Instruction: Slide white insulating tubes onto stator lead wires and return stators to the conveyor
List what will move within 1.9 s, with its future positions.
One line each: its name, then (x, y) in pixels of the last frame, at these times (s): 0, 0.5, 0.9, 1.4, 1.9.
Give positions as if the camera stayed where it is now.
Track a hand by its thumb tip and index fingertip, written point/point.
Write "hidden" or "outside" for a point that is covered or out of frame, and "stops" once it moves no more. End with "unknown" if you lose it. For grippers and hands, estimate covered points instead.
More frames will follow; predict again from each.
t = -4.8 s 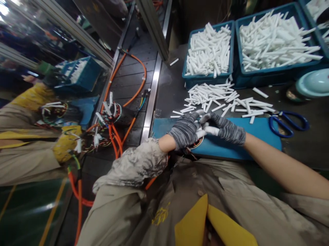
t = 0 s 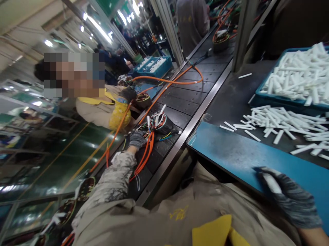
copper-wound stator with white tubes: (141, 131) (139, 105) (172, 119) (243, 150) (234, 150)
left hand: (152, 135)/(148, 131) (142, 105)/(140, 105) unknown
right hand: (263, 176)/(259, 170) (259, 174)/(254, 167) (260, 175)/(253, 168) (261, 175)/(266, 161) (257, 153)/(247, 145)

